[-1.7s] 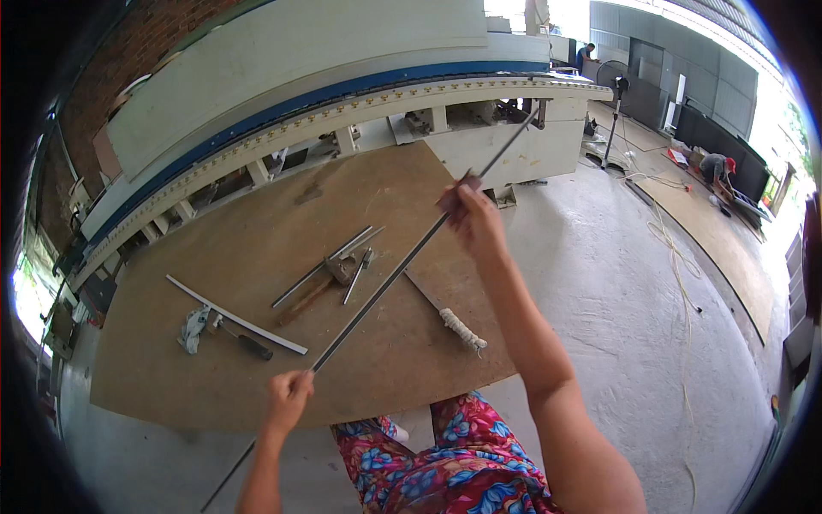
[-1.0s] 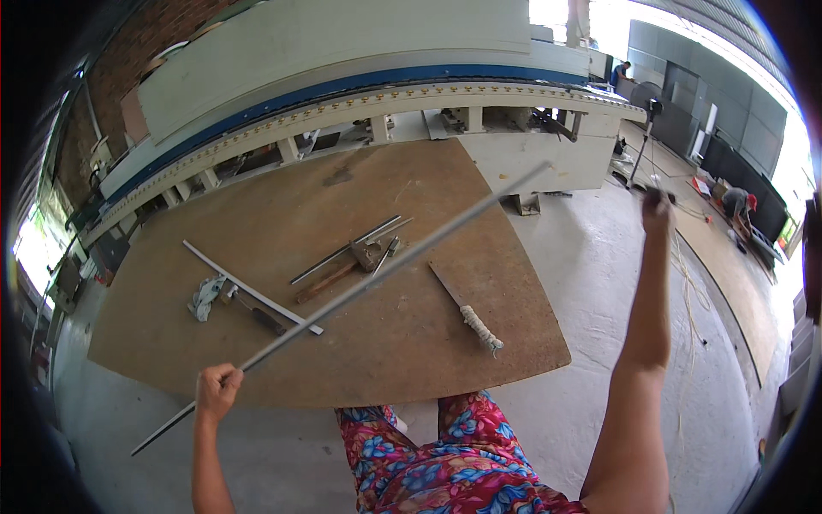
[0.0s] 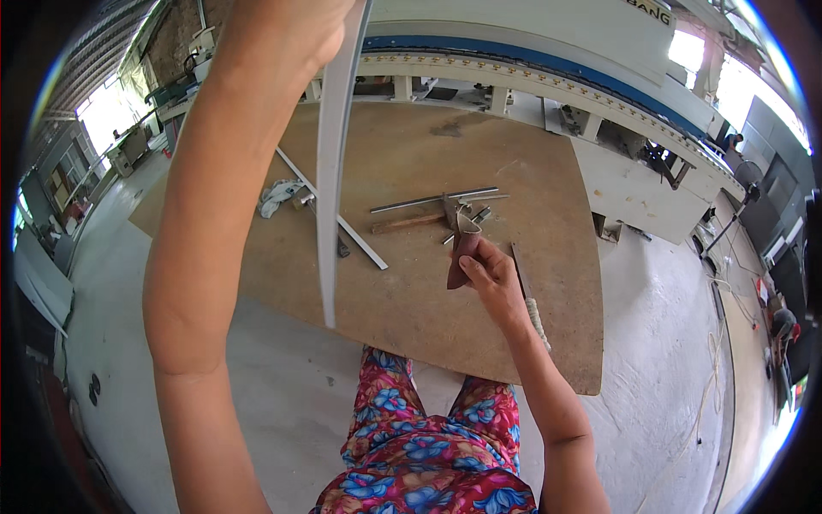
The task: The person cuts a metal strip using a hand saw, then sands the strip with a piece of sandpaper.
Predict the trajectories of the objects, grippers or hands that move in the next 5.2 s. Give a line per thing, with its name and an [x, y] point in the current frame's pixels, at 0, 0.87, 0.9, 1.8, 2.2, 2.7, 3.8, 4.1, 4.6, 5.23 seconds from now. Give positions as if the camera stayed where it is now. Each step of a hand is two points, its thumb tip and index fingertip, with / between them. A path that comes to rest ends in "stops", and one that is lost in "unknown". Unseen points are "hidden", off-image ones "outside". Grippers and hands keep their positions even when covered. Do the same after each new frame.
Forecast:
long silver metal strip: [338, 90] [384, 124] [383, 123] [376, 178] [383, 229] [357, 129] [211, 73] [336, 77] [362, 83] [336, 171]
folded reddish-brown sandpaper: [464, 254] [421, 199] [420, 198] [421, 216] [406, 199] [392, 287] [493, 238] [438, 119] [406, 126] [439, 278]
right hand: [462, 260]/[456, 247] [425, 214]/[417, 199] [425, 211]/[416, 196] [428, 240]/[422, 184] [410, 182]/[404, 146] [397, 298]/[398, 294] [493, 248]/[497, 245] [434, 143]/[435, 122] [408, 130]/[408, 112] [437, 290]/[439, 273]

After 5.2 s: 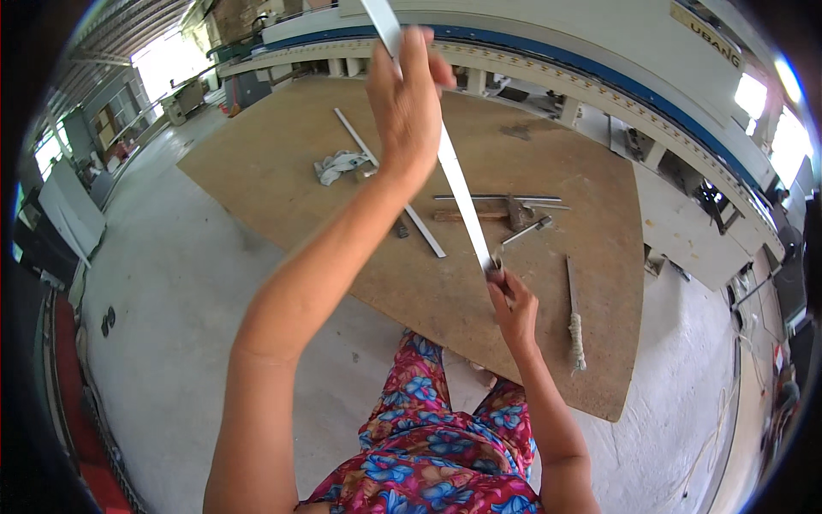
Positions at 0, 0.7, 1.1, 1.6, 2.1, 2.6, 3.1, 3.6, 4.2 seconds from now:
long silver metal strip: [444, 148] [325, 221] [378, 252] stops
long silver metal strip: [378, 167] [378, 167] [378, 167] [394, 165] [476, 223] [482, 241] [448, 163] [530, 226] [461, 163]
folded reddish-brown sandpaper: [497, 276] [471, 309] [479, 294] [505, 311] [523, 291] hidden hidden [517, 326] [577, 275]
left hand: [414, 34]/[431, 47] [331, 213]/[322, 219] [388, 233]/[383, 221] [432, 243]/[438, 233] [531, 367]/[550, 350] [655, 298]/[662, 233] [668, 417]/[582, 239] [438, 205]/[415, 211] [388, 80]/[417, 72]
right hand: [494, 287]/[497, 271] [470, 318]/[475, 302] [478, 301]/[480, 289] [502, 319]/[505, 312] [527, 296]/[512, 295] [505, 329]/[496, 323] [499, 329]/[487, 331] [517, 337]/[522, 327] [575, 288]/[575, 275]

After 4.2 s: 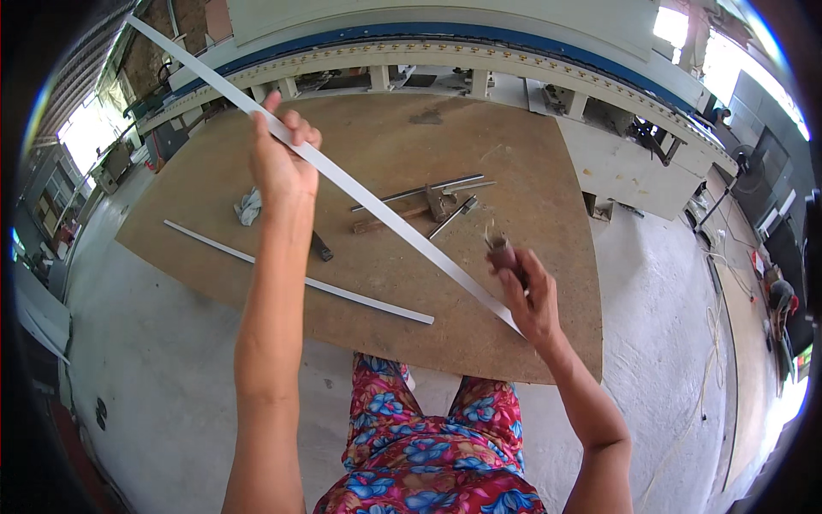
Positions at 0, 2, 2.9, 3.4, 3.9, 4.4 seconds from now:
long silver metal strip: [340, 180] [378, 164] [420, 140] [413, 129] [399, 128] [384, 139]
folded reddish-brown sandpaper: [503, 258] [748, 353] [483, 200] [471, 206] [460, 210] [440, 205]
left hand: [254, 115]/[280, 96] [318, 53]/[348, 40] [386, 43]/[426, 36] [392, 47]/[430, 38] [369, 48]/[419, 44] [343, 60]/[399, 54]
right hand: [504, 274]/[503, 258] [739, 370]/[753, 352] [497, 222]/[469, 201] [484, 225]/[484, 189] [453, 235]/[464, 193] [455, 222]/[439, 191]

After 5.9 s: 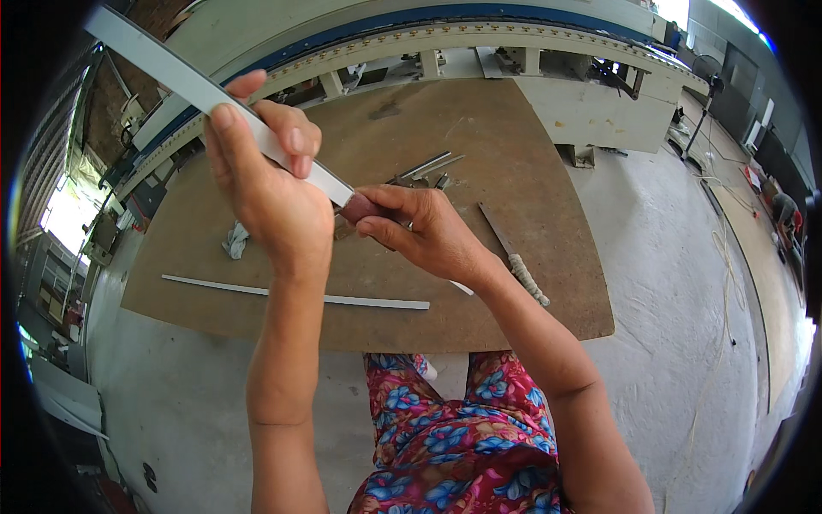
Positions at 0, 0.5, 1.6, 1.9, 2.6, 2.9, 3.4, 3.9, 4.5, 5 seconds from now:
long silver metal strip: [293, 157] hidden [418, 213] [425, 222] [483, 225] [472, 236] [436, 241] [440, 248] [447, 268] [470, 250]
folded reddish-brown sandpaper: [363, 209] [491, 251] [435, 222] [427, 231] [512, 202] [515, 201] [414, 281] [416, 285] [461, 260] [499, 240]
right hand: [362, 230]/[352, 210] [487, 263]/[484, 250] [447, 212]/[423, 201] [436, 222]/[415, 215] [517, 192]/[504, 186] [521, 194]/[509, 189] [417, 277]/[406, 273] [419, 277]/[410, 274] [469, 255]/[461, 248] [508, 234]/[503, 225]

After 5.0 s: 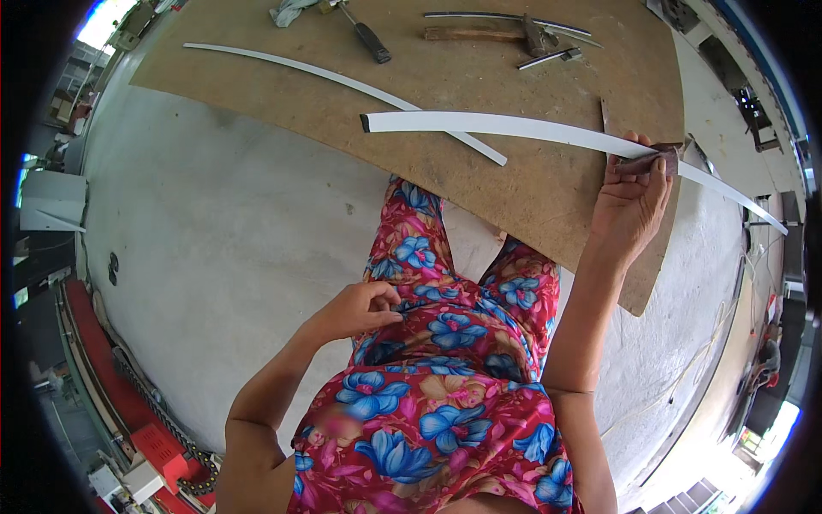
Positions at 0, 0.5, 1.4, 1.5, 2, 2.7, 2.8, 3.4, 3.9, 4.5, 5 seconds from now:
long silver metal strip: [610, 144] [621, 152] [624, 154] [628, 157] [640, 164] [614, 144] [610, 150] [578, 141] [530, 154] [450, 145] [389, 52]
folded reddish-brown sandpaper: [649, 162] [661, 171] [643, 164] [645, 166] [628, 169] [579, 145] [598, 146] [610, 136] [645, 142] [702, 202] [673, 200]
left hand: [397, 319]/[396, 306] [565, 338]/[579, 299] [611, 300]/[618, 258] [598, 299]/[606, 254] [457, 168]/[514, 105] [439, 177]/[435, 157] [407, 188]/[402, 170] [325, 207]/[322, 190] [314, 201]/[294, 196] [234, 201]/[223, 193] [280, 138]/[268, 151]
right hand: [665, 166]/[660, 151] [675, 173]/[671, 156] [656, 168]/[654, 156] [657, 170]/[655, 160] [645, 172]/[642, 161] [594, 143]/[584, 132] [615, 144]/[605, 133] [627, 133]/[620, 125] [658, 142]/[650, 133] [711, 205]/[707, 193] [684, 204]/[679, 197]

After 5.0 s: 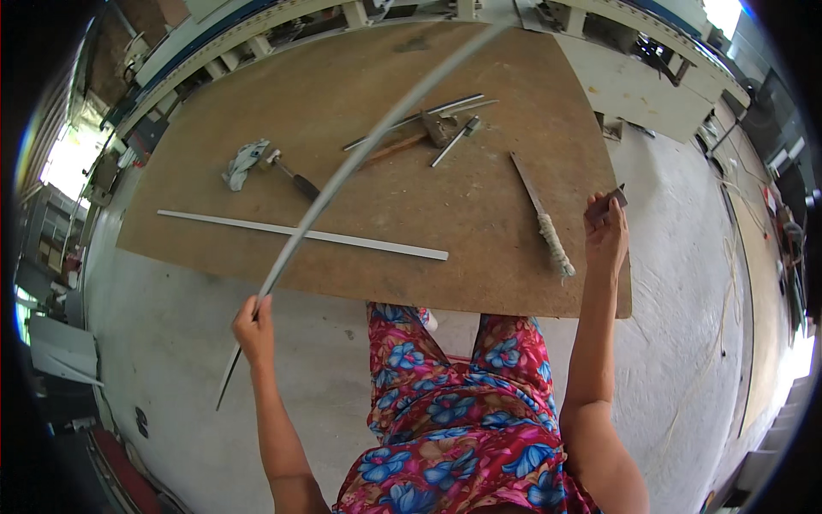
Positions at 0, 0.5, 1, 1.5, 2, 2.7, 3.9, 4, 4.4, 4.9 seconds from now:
long silver metal strip: [321, 202] [297, 217] [249, 263] [287, 247] [295, 246] stops
folded reddish-brown sandpaper: [605, 204] [608, 247] [611, 252] [604, 250] [604, 254] [600, 258] [482, 259] [483, 262] [479, 266] [518, 230]
short shiny metal strip: [453, 141] [453, 141] [453, 141] [453, 141] [453, 141] [453, 141] [475, 232] [477, 233] [483, 238] [487, 260]
left hand: [264, 296]/[257, 308] [285, 275]/[280, 289] [240, 245]/[242, 246] [274, 244]/[270, 250] [335, 207]/[327, 195] [433, 172]/[426, 160] [458, 291]/[458, 286] [457, 292]/[457, 287] [455, 298]/[453, 282] [451, 319]/[451, 307]
right hand: [615, 202]/[610, 197] [613, 239]/[613, 236] [607, 249]/[607, 249] [600, 249]/[599, 250] [600, 255]/[601, 254] [596, 259]/[600, 255] [489, 252]/[475, 244] [491, 256]/[477, 248] [483, 260]/[473, 256] [520, 223]/[516, 222]

